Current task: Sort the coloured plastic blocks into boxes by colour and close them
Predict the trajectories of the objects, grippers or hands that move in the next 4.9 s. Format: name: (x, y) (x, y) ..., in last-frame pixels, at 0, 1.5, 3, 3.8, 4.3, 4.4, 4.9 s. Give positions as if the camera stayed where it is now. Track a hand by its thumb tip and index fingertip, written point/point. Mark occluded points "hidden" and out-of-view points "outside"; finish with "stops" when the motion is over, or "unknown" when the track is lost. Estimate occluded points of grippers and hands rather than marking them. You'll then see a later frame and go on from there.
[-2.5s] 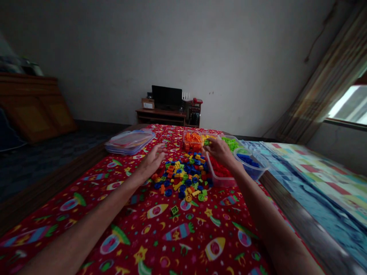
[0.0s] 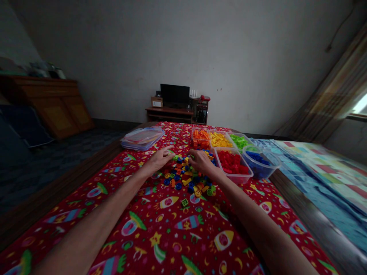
left hand: (178, 155)/(175, 147) (175, 162)/(177, 156) (174, 159)/(175, 157) (180, 166)/(183, 166) (183, 160)/(187, 157) (187, 161)/(190, 156) (192, 153)/(190, 148)
right hand: (190, 158)/(186, 156) (230, 134)/(227, 135) (191, 165)/(187, 166) (189, 166)/(187, 168) (197, 155)/(194, 151) (198, 156)/(195, 152) (191, 158)/(185, 154)

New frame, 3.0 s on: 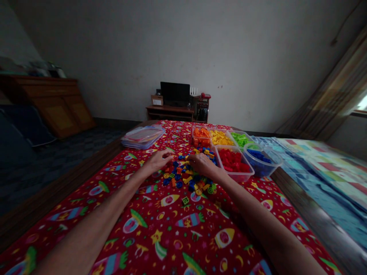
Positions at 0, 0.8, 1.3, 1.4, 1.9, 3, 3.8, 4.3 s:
left hand: (174, 157)/(175, 156) (181, 164)/(183, 165) (184, 159)/(187, 155) (188, 160)/(191, 155) (193, 151)/(191, 147) (180, 151)/(186, 150) (179, 155)/(186, 153) (178, 155)/(185, 154)
right hand: (191, 163)/(188, 164) (189, 165)/(188, 166) (197, 153)/(195, 149) (199, 154)/(195, 150) (191, 156)/(186, 153) (199, 154)/(194, 155) (189, 155)/(188, 152) (191, 153)/(190, 156)

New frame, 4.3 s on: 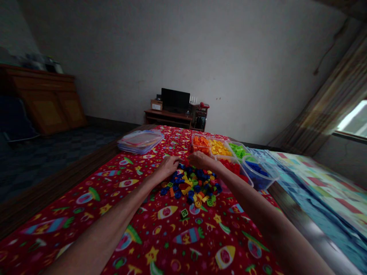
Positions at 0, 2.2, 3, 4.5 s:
left hand: (178, 163)/(185, 162) (178, 159)/(180, 157) (192, 174)/(190, 175) unknown
right hand: (192, 162)/(190, 165) (180, 164)/(183, 168) (202, 165)/(201, 163) (200, 152)/(197, 156)

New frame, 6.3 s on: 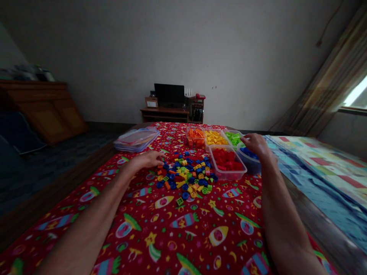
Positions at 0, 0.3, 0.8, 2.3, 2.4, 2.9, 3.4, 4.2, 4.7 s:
blue plastic blocks: hidden hidden hidden hidden hidden hidden hidden (174, 160) (184, 154)
left hand: (163, 164)/(166, 160) (166, 168)/(169, 166) (170, 159)/(171, 159) (184, 149)/(182, 141) (178, 147)/(179, 146) (169, 164)/(174, 162) (171, 165)/(174, 164) (175, 163)/(177, 161) (184, 154)/(181, 147)
right hand: (242, 138)/(242, 140) (208, 148)/(206, 151) (196, 160)/(196, 163) unknown

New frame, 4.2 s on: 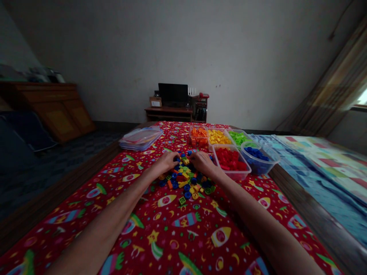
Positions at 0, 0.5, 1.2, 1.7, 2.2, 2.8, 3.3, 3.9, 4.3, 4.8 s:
blue plastic blocks: (177, 159) (187, 154) (226, 130) hidden hidden hidden hidden hidden hidden hidden
red plastic blocks: hidden hidden hidden hidden hidden (198, 149) (195, 149) (221, 142) hidden hidden
left hand: (178, 162)/(180, 160) (187, 153)/(184, 146) (177, 147)/(179, 150) (172, 153)/(175, 152) (183, 155)/(185, 150) (179, 160)/(185, 156) (178, 164)/(182, 159) (177, 165)/(182, 160) (178, 164)/(181, 160) (179, 162)/(183, 153)
right hand: (194, 160)/(192, 162) (184, 157)/(181, 154) (223, 133)/(221, 129) (249, 134)/(247, 134) (192, 156)/(189, 156) (198, 148)/(192, 148) (194, 146)/(188, 145) (223, 135)/(220, 138) (221, 133)/(218, 136) (192, 155)/(189, 158)

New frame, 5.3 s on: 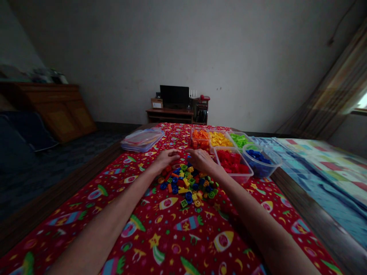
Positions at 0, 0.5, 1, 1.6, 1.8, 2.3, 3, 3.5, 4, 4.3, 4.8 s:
blue plastic blocks: hidden hidden hidden hidden hidden hidden hidden (196, 154) (209, 141) (251, 135) hidden
left hand: (183, 157)/(182, 154) (191, 149)/(191, 147) (226, 212)/(230, 206) (192, 164)/(194, 164) (185, 160)/(188, 160) (188, 157)/(192, 156) (186, 152)/(187, 148) (187, 150)/(186, 147) (190, 148)/(190, 149) (185, 160)/(187, 157) (184, 156)/(188, 151)
right hand: (189, 159)/(186, 155) (201, 145)/(200, 143) (230, 139)/(228, 136) (209, 155)/(203, 154) (204, 161)/(201, 161) (200, 158)/(197, 154) (195, 163)/(191, 163) (196, 156)/(193, 153) (208, 143)/(203, 141) (247, 136)/(244, 133) (209, 152)/(204, 153)

